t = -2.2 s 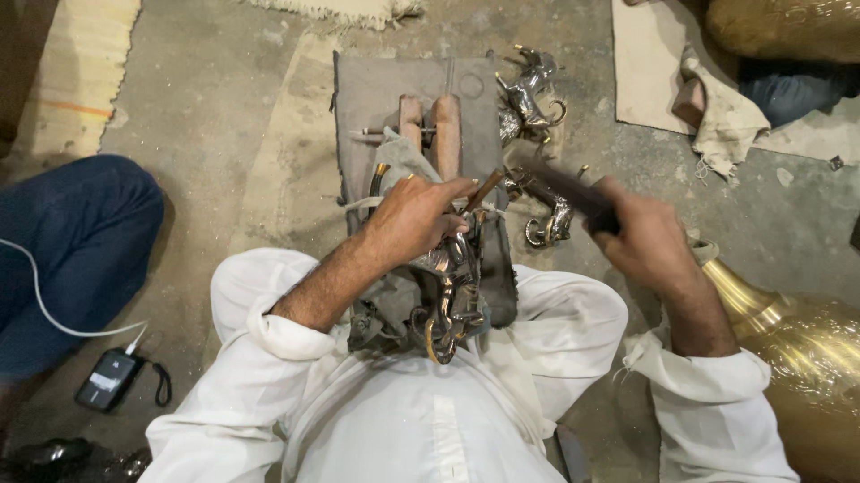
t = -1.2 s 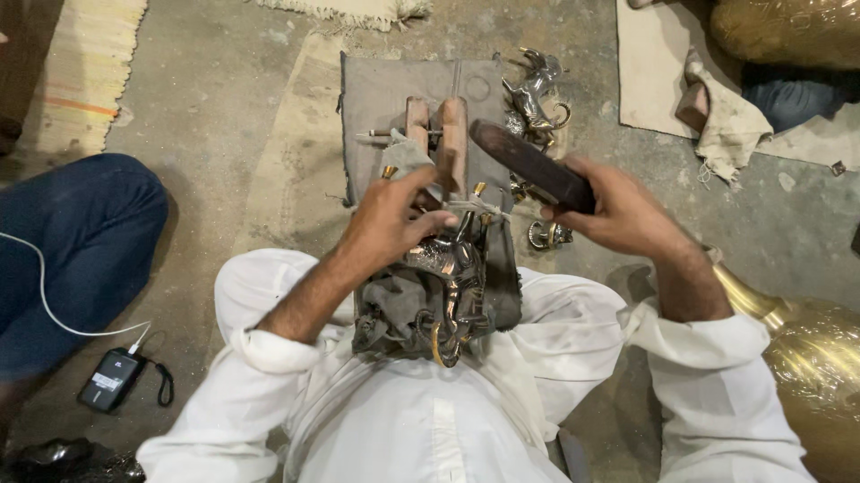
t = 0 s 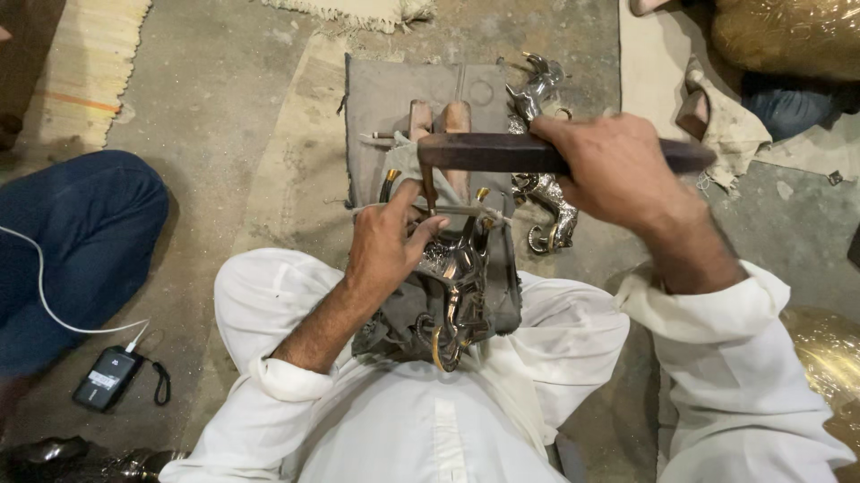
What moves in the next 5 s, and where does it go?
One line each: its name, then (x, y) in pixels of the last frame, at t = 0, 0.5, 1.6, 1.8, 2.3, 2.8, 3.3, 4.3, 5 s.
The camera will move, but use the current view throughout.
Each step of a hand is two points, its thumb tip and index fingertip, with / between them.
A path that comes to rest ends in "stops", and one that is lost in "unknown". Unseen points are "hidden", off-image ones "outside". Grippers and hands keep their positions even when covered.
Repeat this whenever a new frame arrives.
dark wooden mallet stick: (564, 154) (575, 159) (533, 86) (575, 138) (574, 167) (581, 134) (530, 102) (559, 125) (544, 122)
small metal chisel: (430, 189) (464, 187) (424, 185) (411, 182) (467, 190) (436, 185) (422, 183) (429, 184) (415, 186)
left hand: (443, 219)/(423, 191) (455, 225)/(453, 189) (439, 214)/(418, 196) (436, 207)/(418, 187) (454, 225)/(459, 188) (446, 216)/(430, 182) (439, 213)/(414, 194) (442, 216)/(427, 189) (433, 215)/(414, 196)
right hand: (560, 155)/(543, 121) (569, 189)/(577, 160) (546, 125)/(542, 89) (561, 154)/(539, 128) (579, 187)/(587, 156) (578, 150)/(551, 113) (543, 125)/(530, 91) (564, 141)/(546, 110) (541, 127)/(521, 97)

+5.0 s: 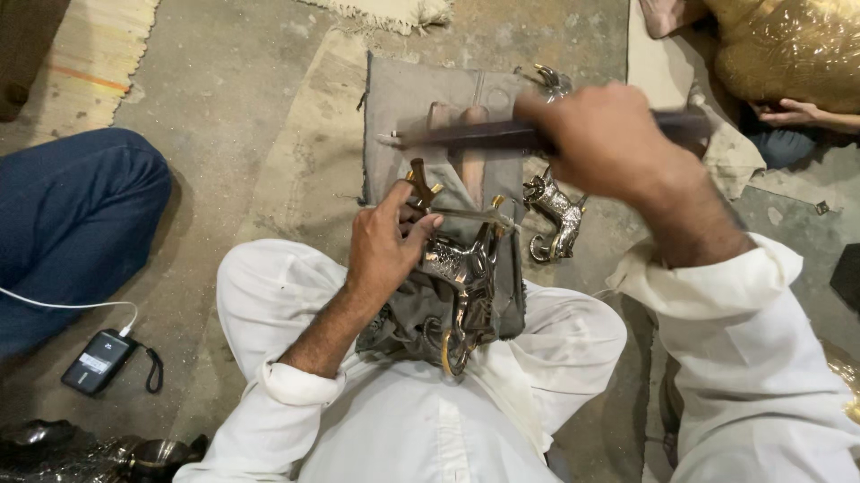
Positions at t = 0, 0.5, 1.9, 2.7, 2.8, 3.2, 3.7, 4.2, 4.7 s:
dark wooden mallet stick: (554, 133) (558, 168) (555, 282) (522, 347) (522, 320) (537, 328) (591, 262) (635, 234) (633, 229)
small metal chisel: (422, 186) (462, 195) (345, 219) (424, 213) (447, 202) (492, 208) (500, 211) (513, 218) (488, 214)
left hand: (438, 217)/(420, 197) (453, 228)/(455, 189) (370, 251)/(361, 221) (438, 251)/(437, 217) (455, 245)/(452, 210) (486, 244)/(482, 203) (490, 243)/(492, 204) (490, 243)/(500, 213) (476, 241)/(481, 213)
right hand: (551, 138)/(534, 107) (566, 195)/(565, 158) (532, 291)/(537, 283) (495, 321)/(497, 304) (506, 313)/(503, 302) (527, 327)/(523, 316) (566, 292)/(583, 268) (633, 254)/(639, 216) (632, 245)/(628, 211)

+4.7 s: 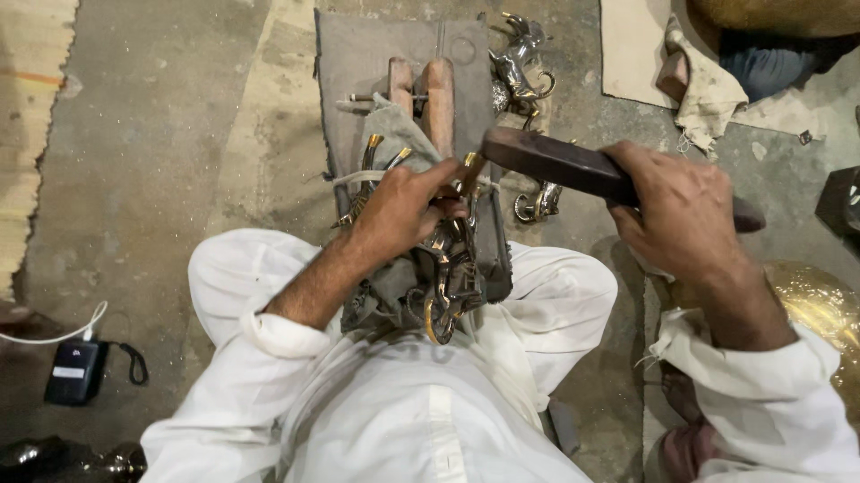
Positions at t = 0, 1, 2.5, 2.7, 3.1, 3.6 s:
dark wooden mallet stick: (618, 178) (636, 157) (601, 245) (587, 250) (633, 190) (611, 143)
small metal chisel: (469, 178) (459, 176) (496, 211) (453, 155) (469, 191) (460, 181)
left hand: (460, 208)/(462, 178) (461, 208)/(457, 175) (469, 226)/(488, 205) (462, 203)/(452, 172) (458, 220)/(463, 188) (457, 216)/(452, 184)
right hand: (618, 195)/(612, 159) (634, 169)/(618, 137) (610, 256)/(610, 234) (577, 277)/(592, 245) (593, 207)/(622, 185) (615, 173)/(614, 136)

